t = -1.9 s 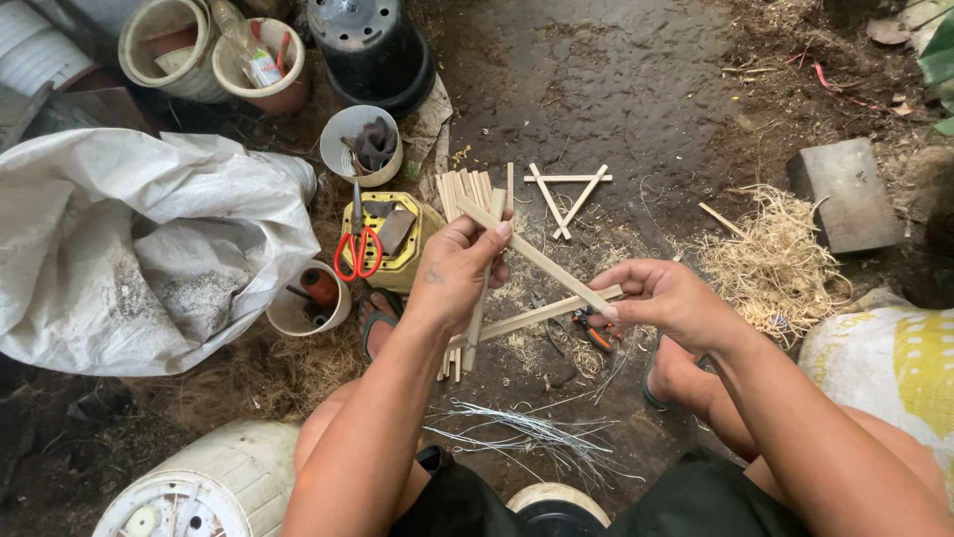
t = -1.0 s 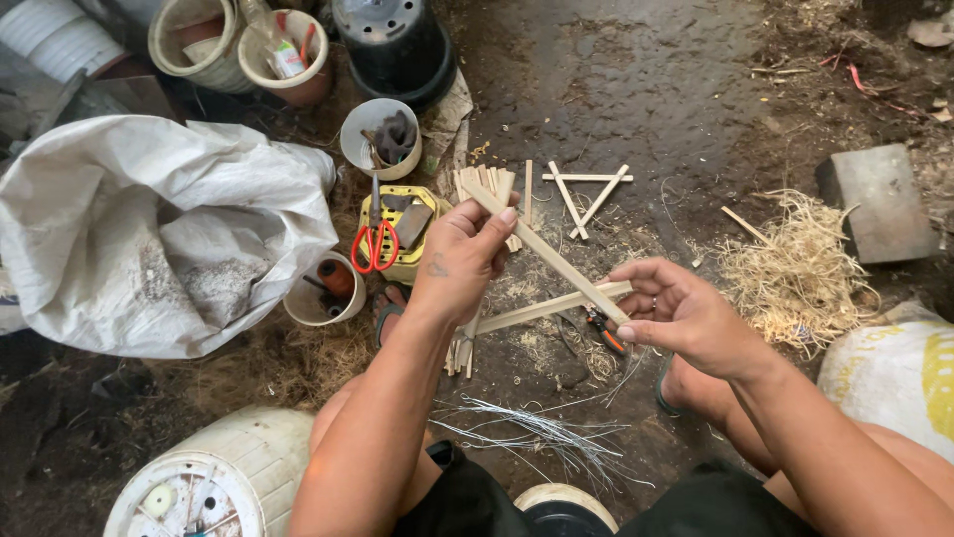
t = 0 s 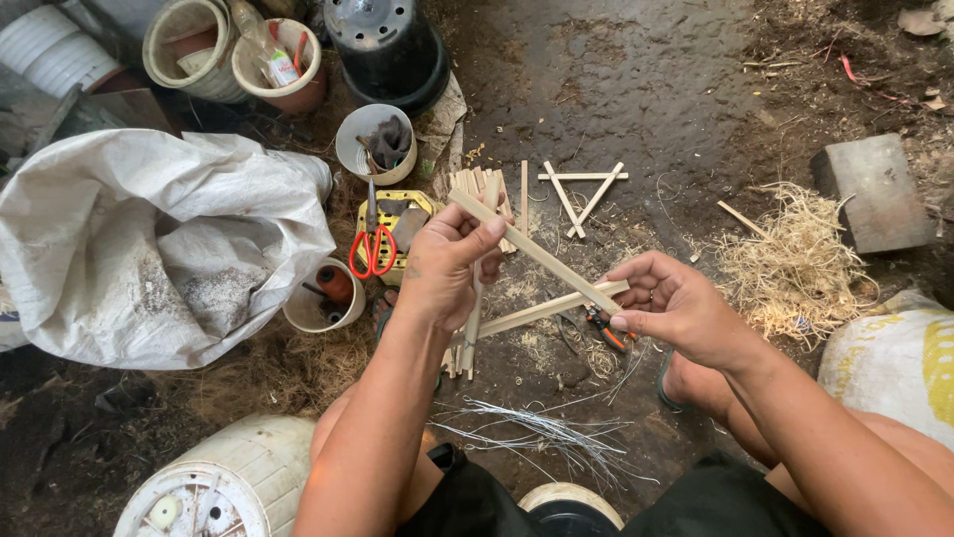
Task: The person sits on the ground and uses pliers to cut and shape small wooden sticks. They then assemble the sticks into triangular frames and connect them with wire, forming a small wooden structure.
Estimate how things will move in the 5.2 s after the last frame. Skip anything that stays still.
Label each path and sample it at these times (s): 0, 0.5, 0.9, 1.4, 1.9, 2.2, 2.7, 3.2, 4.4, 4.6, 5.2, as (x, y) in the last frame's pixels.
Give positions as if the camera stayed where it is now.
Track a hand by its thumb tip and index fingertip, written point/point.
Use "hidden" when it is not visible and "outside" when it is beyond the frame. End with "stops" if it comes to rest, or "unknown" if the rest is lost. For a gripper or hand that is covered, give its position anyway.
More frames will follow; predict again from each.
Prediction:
large triangular frame of wooden sticks: (528, 277) (528, 276) (529, 277) (520, 278) (521, 281) (529, 273) (531, 273) (530, 275) (530, 269) (533, 264) (524, 258)
left hand: (494, 220)/(500, 209) (495, 214)/(505, 217) (491, 213)/(498, 210) (499, 219)/(501, 222) (505, 224)/(503, 223) (505, 226)/(505, 215) (497, 222)/(498, 204) (492, 218)/(501, 213) (496, 213)/(509, 217) (497, 209)/(509, 213) (481, 200)/(489, 203)
right hand: (616, 320)/(608, 282) (621, 318)/(603, 284) (619, 319)/(602, 283) (615, 322)/(601, 283) (610, 323)/(597, 285) (626, 303)/(605, 269) (626, 295)/(609, 249) (630, 293)/(609, 254) (621, 307)/(604, 264) (637, 296)/(626, 240) (884, 321)/(878, 326)

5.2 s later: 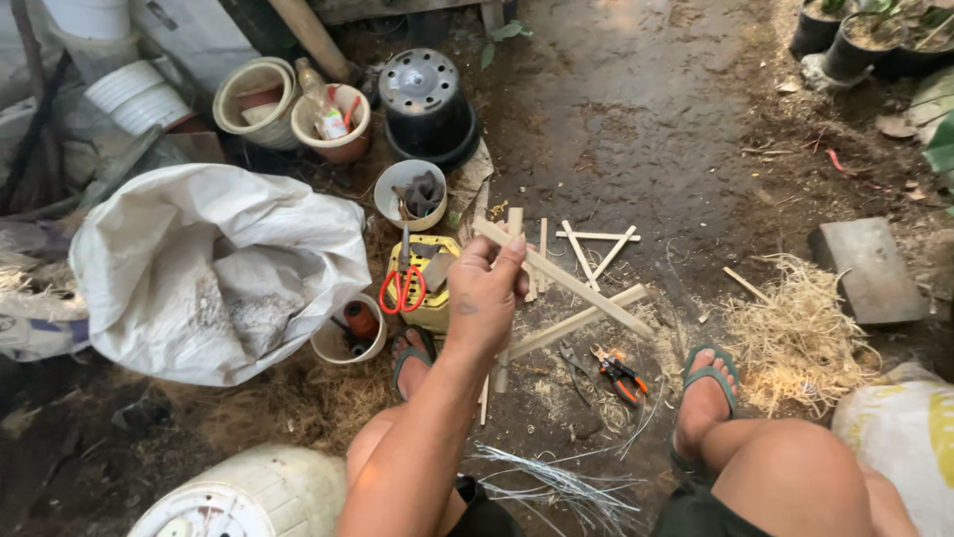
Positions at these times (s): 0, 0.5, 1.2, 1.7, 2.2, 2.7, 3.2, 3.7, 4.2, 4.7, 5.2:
large triangular frame of wooden sticks: (555, 295) (558, 305) (548, 316) (598, 303) (611, 299) (608, 297) (598, 297) (595, 300) (589, 298) (581, 298) (580, 299)
left hand: (519, 241)/(525, 245) (529, 247)/(534, 244) (525, 253)/(530, 258) (545, 272)/(549, 261) (546, 268)/(552, 254) (540, 268)/(545, 251) (540, 263)/(544, 248) (541, 264)/(544, 250) (540, 262)/(542, 246) (532, 256)/(539, 245) (530, 256)/(538, 244)
right hand: (890, 382)/(885, 388) (819, 352)/(802, 339) (625, 328)/(615, 302) (688, 267)/(679, 242) (709, 265)/(690, 244) (705, 273)/(686, 251) (712, 273)/(682, 248) (720, 276)/(682, 251) (709, 276)/(680, 253) (694, 277)/(666, 259) (691, 280)/(663, 254)

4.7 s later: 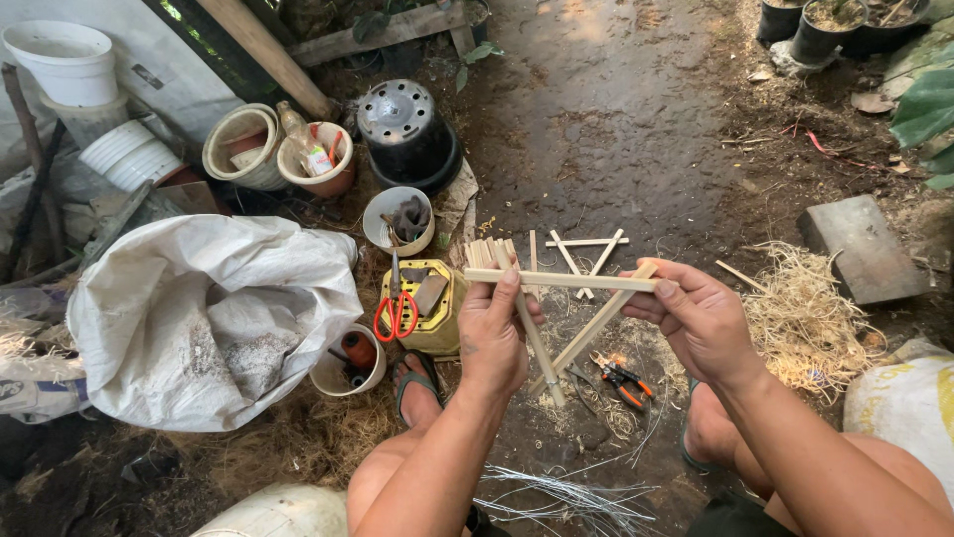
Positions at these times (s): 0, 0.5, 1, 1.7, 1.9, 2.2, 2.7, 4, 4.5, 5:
right hand: (666, 281)/(638, 265) (664, 284)/(634, 260) (667, 289)/(643, 258) (659, 295)/(636, 262) (659, 298)/(638, 261) (662, 299)/(642, 261) (661, 303)/(644, 262) (654, 304)/(649, 252) (653, 314)/(653, 257) (647, 308)/(642, 258)

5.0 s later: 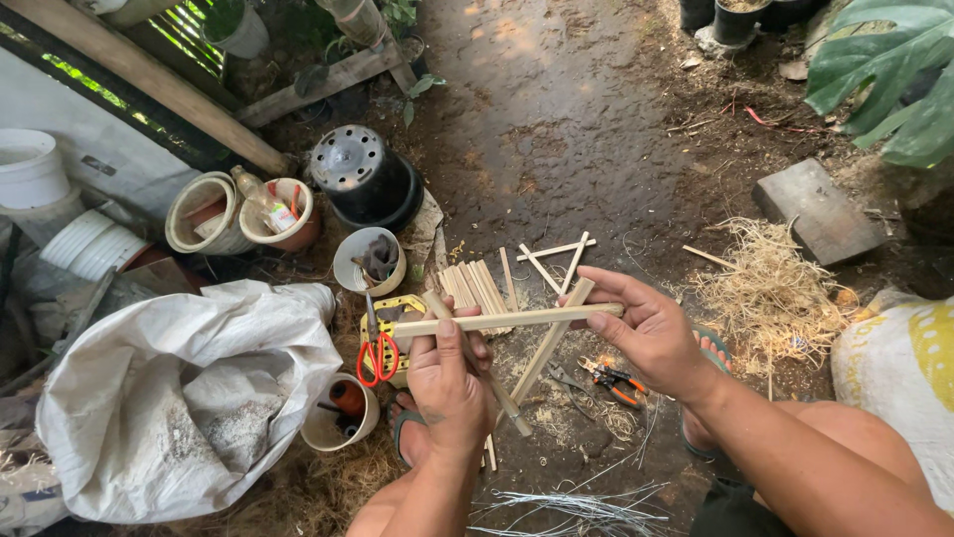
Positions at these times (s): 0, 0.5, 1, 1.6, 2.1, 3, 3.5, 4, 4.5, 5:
large triangular frame of wooden sticks: (508, 346) (510, 348) (514, 347) (517, 328) (487, 335) (472, 337) (476, 336) (479, 337) (490, 341) (462, 380)
left hand: (441, 322)/(450, 300) (443, 325)/(449, 306) (445, 324)/(449, 305) (458, 301)/(471, 292) (456, 287)/(467, 296) (431, 282)/(442, 283) (432, 287)/(447, 285) (430, 298)/(442, 288) (437, 302)/(450, 289) (392, 347)/(404, 321)
right hand: (592, 318)/(578, 270) (592, 318)/(578, 275) (601, 307)/(588, 271) (591, 302)/(583, 272) (567, 337)/(551, 323) (574, 352)/(555, 320) (573, 349)/(564, 314) (579, 329)/(571, 292) (591, 317)/(584, 276) (591, 343)/(584, 296)

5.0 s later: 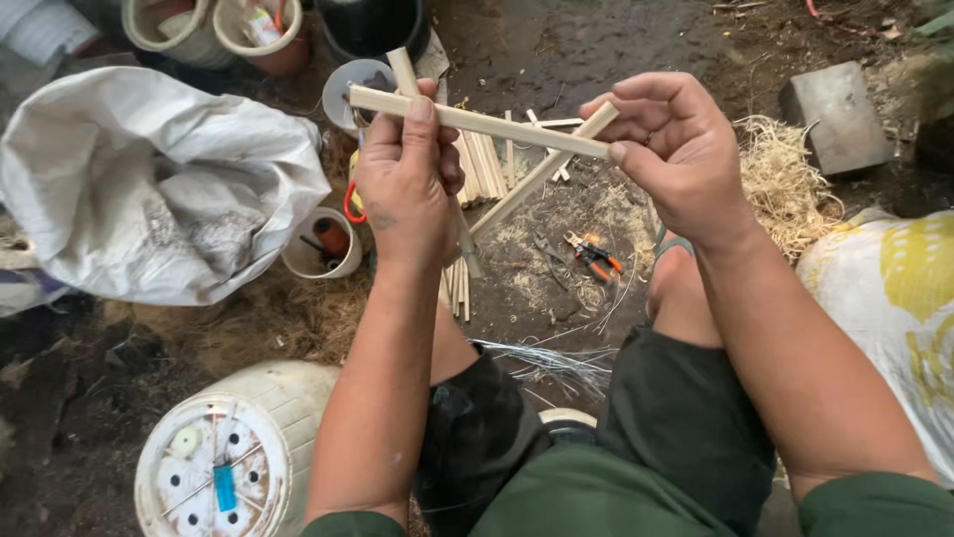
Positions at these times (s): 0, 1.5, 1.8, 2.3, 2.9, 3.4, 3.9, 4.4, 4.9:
large triangular frame of wooden sticks: (480, 161) (499, 193) (514, 250) (524, 249) (519, 228) (498, 166) (506, 188) (495, 207) (501, 233)
thin piece of metal wire: hidden hidden hidden hidden hidden hidden hidden (615, 307) (641, 191)
left hand: (418, 105)/(432, 87) (490, 144)/(487, 154) (534, 204)/(527, 209) (546, 207)/(537, 210) (536, 187)/(532, 188) (495, 149)/(486, 147) (498, 163)/(495, 167) (504, 166)/(500, 167) (523, 184)/(514, 180)
right hand: (612, 150)/(621, 91) (548, 199)/(533, 177) (548, 182)/(538, 186) (543, 190)/(545, 192) (550, 170)/(546, 166) (646, 247)/(650, 256) (622, 295)/(630, 294) (615, 303)/(622, 317) (643, 211)/(640, 214)

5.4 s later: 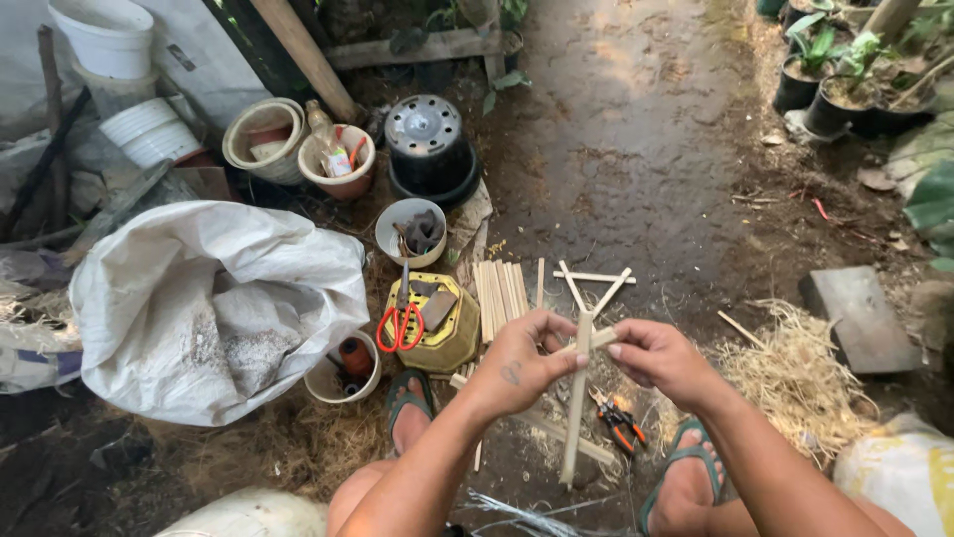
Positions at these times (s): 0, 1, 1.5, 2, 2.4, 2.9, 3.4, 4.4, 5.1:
large triangular frame of wooden sticks: (555, 400) (528, 376) (526, 371) (525, 377) (549, 427) (575, 469) (550, 425) (584, 471) (572, 461)
thin piece of metal wire: (617, 343) (611, 336) (604, 343) (602, 368) (607, 385) (605, 392) (613, 396) (617, 419) (628, 431)
left hand: (585, 356)/(573, 333) (564, 334)/(541, 321) (556, 325)/(541, 318) (563, 331)/(547, 328) (605, 388)/(593, 381) (628, 441)/(623, 431) (598, 382)/(588, 377) (635, 445)/(625, 440) (628, 434)/(618, 433)
right hand: (614, 348)/(605, 348) (632, 347)/(623, 348) (630, 356)/(621, 354) (642, 403)/(631, 392) (646, 401)/(632, 388) (591, 370)/(588, 369) (635, 430)/(629, 433) (617, 396)/(613, 401) (672, 467)/(657, 451)

